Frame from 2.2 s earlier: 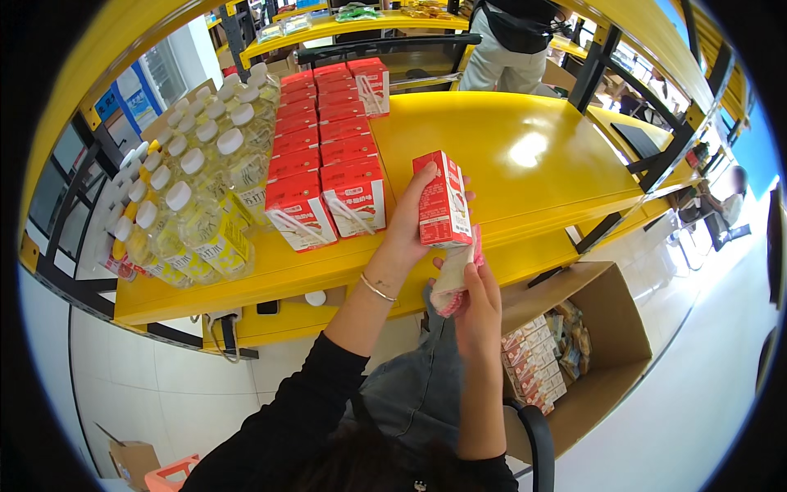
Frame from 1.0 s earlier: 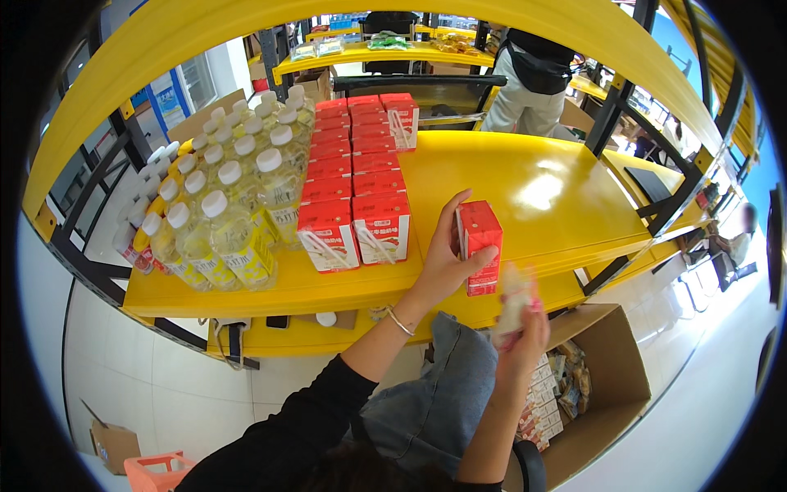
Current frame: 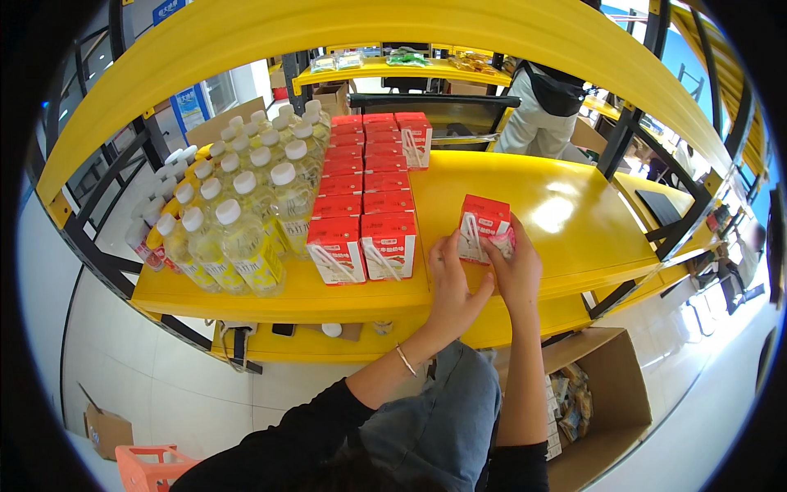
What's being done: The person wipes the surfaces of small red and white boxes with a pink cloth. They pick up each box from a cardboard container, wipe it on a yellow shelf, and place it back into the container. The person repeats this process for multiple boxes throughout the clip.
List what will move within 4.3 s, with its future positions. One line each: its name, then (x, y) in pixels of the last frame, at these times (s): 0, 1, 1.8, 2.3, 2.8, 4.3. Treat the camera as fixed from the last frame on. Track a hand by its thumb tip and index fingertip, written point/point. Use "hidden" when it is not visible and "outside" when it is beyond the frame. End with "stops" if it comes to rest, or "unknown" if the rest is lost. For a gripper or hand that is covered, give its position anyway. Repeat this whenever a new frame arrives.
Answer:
pink and white cloth: (502, 245) (451, 168) (439, 162) (434, 162) (586, 266) (468, 446)
red and white drink carton: (484, 229) (433, 160) (425, 150) (419, 149) (416, 157) (416, 157)
left hand: (487, 274)/(456, 232) (435, 177)/(443, 173) (432, 181)/(436, 170) (424, 182)/(428, 173) (489, 178)/(496, 175) (540, 406)/(541, 404)
right hand: (485, 242)/(508, 217) (438, 173)/(449, 150) (431, 166)/(442, 150) (424, 165)/(434, 150) (592, 248)/(590, 233) (462, 443)/(459, 447)

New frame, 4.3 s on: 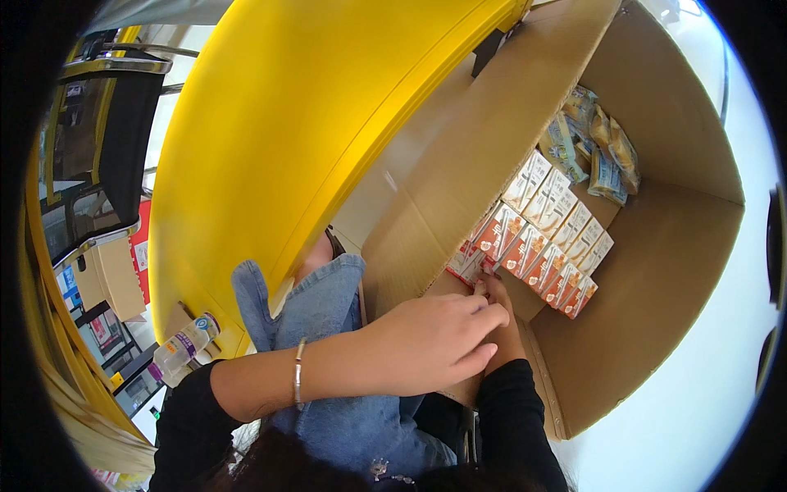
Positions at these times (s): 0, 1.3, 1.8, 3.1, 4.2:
pink and white cloth: (488, 268) (500, 352) outside hidden hidden
red and white drink carton: (471, 267) (476, 330) hidden hidden hidden
left hand: (491, 349)/(501, 321) (464, 380)/(445, 288) unknown
right hand: (476, 271)/(479, 272) (488, 355)/(475, 318) outside unknown

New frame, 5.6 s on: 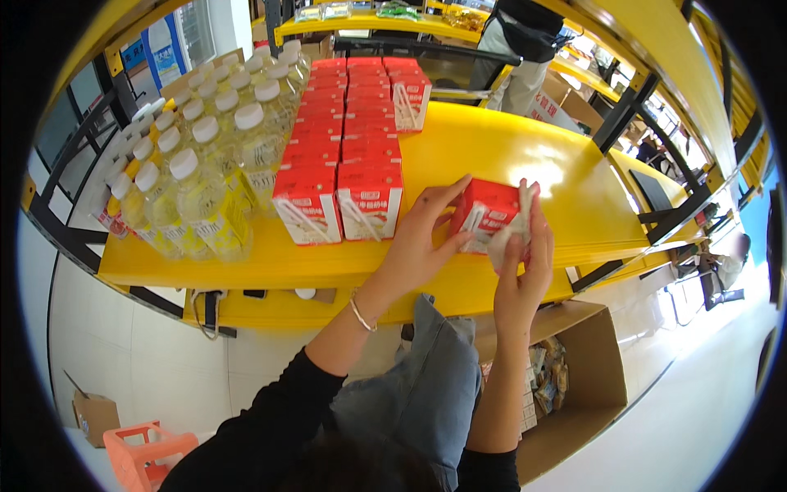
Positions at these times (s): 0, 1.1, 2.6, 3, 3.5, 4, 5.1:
pink and white cloth: (514, 234) (524, 229) (492, 237) (483, 250) (420, 285) (431, 297) (497, 297)
red and white drink carton: (486, 215) (489, 215) (479, 215) (458, 217) (453, 211) (455, 215) (462, 210)
left hand: (470, 236)/(466, 176) (487, 253)/(470, 177) (476, 244)/(473, 194) (463, 210)/(467, 200) (449, 194)/(457, 189) (454, 197)/(459, 191) (470, 230)/(454, 192)
right hand: (514, 235)/(532, 198) (525, 240)/(522, 212) (499, 242)/(496, 222) (478, 268)/(491, 232) (431, 281)/(448, 255) (453, 291)/(440, 263) (497, 282)/(503, 268)

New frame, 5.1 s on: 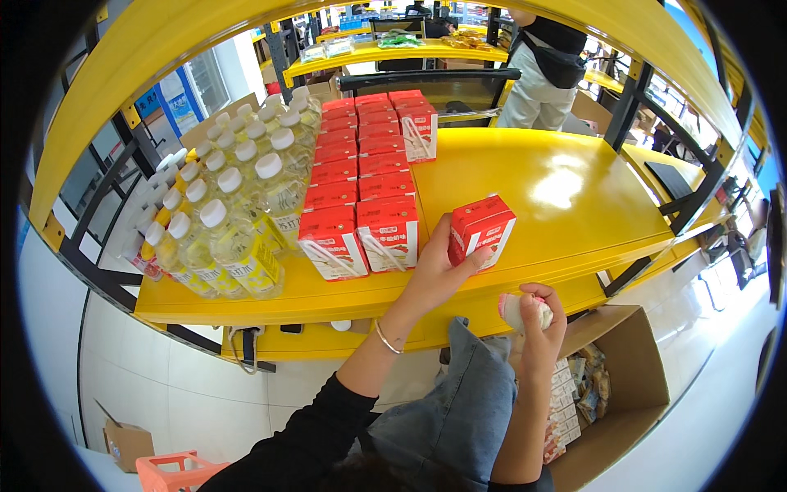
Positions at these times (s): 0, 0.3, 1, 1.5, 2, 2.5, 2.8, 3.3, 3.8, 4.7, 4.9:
pink and white cloth: (524, 312) (522, 275) (483, 302) (559, 248) (532, 257) (500, 279) (509, 277) (518, 274) stops
left hand: (489, 251)/(471, 216) (490, 253)/(474, 213) (495, 263)/(483, 219) (488, 250)/(473, 211) (488, 251)/(472, 205) (482, 252)/(479, 217) (484, 253)/(480, 216) (483, 252)/(480, 216) (484, 255)/(480, 215) (498, 270)/(485, 216) (500, 274)/(485, 217)
right hand: (522, 298)/(527, 283) (520, 263)/(532, 228) (463, 295)/(510, 258) (539, 242)/(555, 228) (527, 247)/(525, 234) (483, 275)/(511, 244) (489, 273)/(511, 245) (502, 269)/(514, 248) (500, 273)/(508, 268) (497, 275)/(510, 269) (497, 275)/(515, 259)

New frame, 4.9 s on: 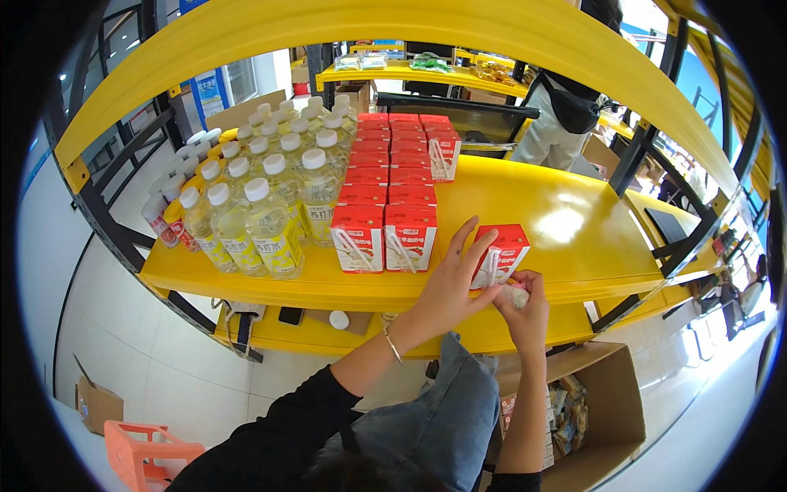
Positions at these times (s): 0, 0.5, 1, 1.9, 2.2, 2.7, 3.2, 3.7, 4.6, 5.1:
pink and white cloth: (515, 295) (509, 273) hidden hidden hidden (546, 309) (500, 459) (454, 441) (458, 447) (503, 445)
red and white drink carton: (499, 255) (504, 230) (465, 183) (456, 169) (454, 168) stops
red and white drink carton: hidden hidden hidden hidden hidden hidden (527, 408) (489, 419) (496, 417) (550, 394)
left hand: (500, 287)/(494, 235) (495, 267)/(492, 242) (476, 221)/(486, 201) (469, 191)/(460, 163) (458, 187)/(450, 168) (552, 237)/(557, 212) (522, 379)/(522, 371) (516, 398)/(517, 385) (527, 380)/(528, 378) (518, 387)/(515, 382)
right hand: (496, 291)/(514, 278) (493, 272)/(511, 259) (471, 213)/(480, 210) (461, 202)/(468, 201) (452, 200)/(455, 198) (542, 308)/(544, 291) (501, 450)/(498, 452) (453, 439)/(462, 443) (469, 437)/(463, 439) (505, 433)/(496, 431)

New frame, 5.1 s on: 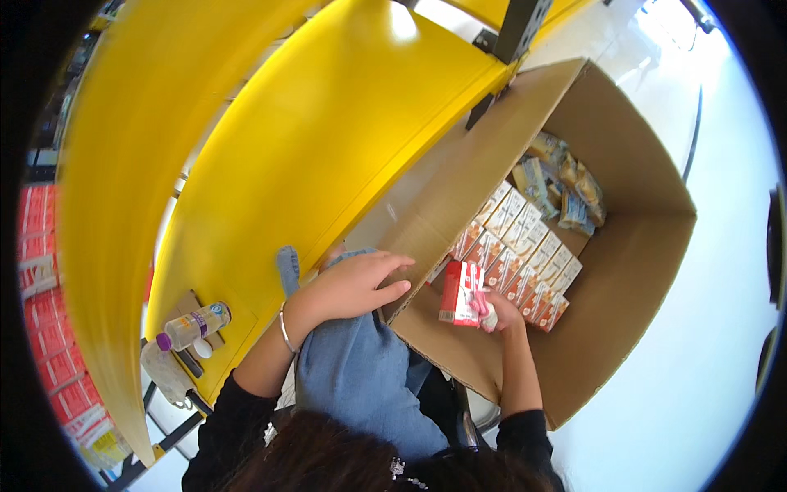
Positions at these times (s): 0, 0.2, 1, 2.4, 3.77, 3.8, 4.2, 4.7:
pink and white cloth: (484, 311) (474, 325) (160, 476) hidden (117, 377) (109, 390) (90, 393) (89, 444)
red and white drink carton: (461, 293) (398, 412) (69, 412) (63, 348) (68, 322) (68, 321) (69, 324) (72, 327)
left hand: (407, 285)/(406, 262) (414, 299)/(406, 263) unknown
right hand: (476, 294)/(464, 293) (461, 313)/(447, 284) (149, 484)/(110, 444) unknown

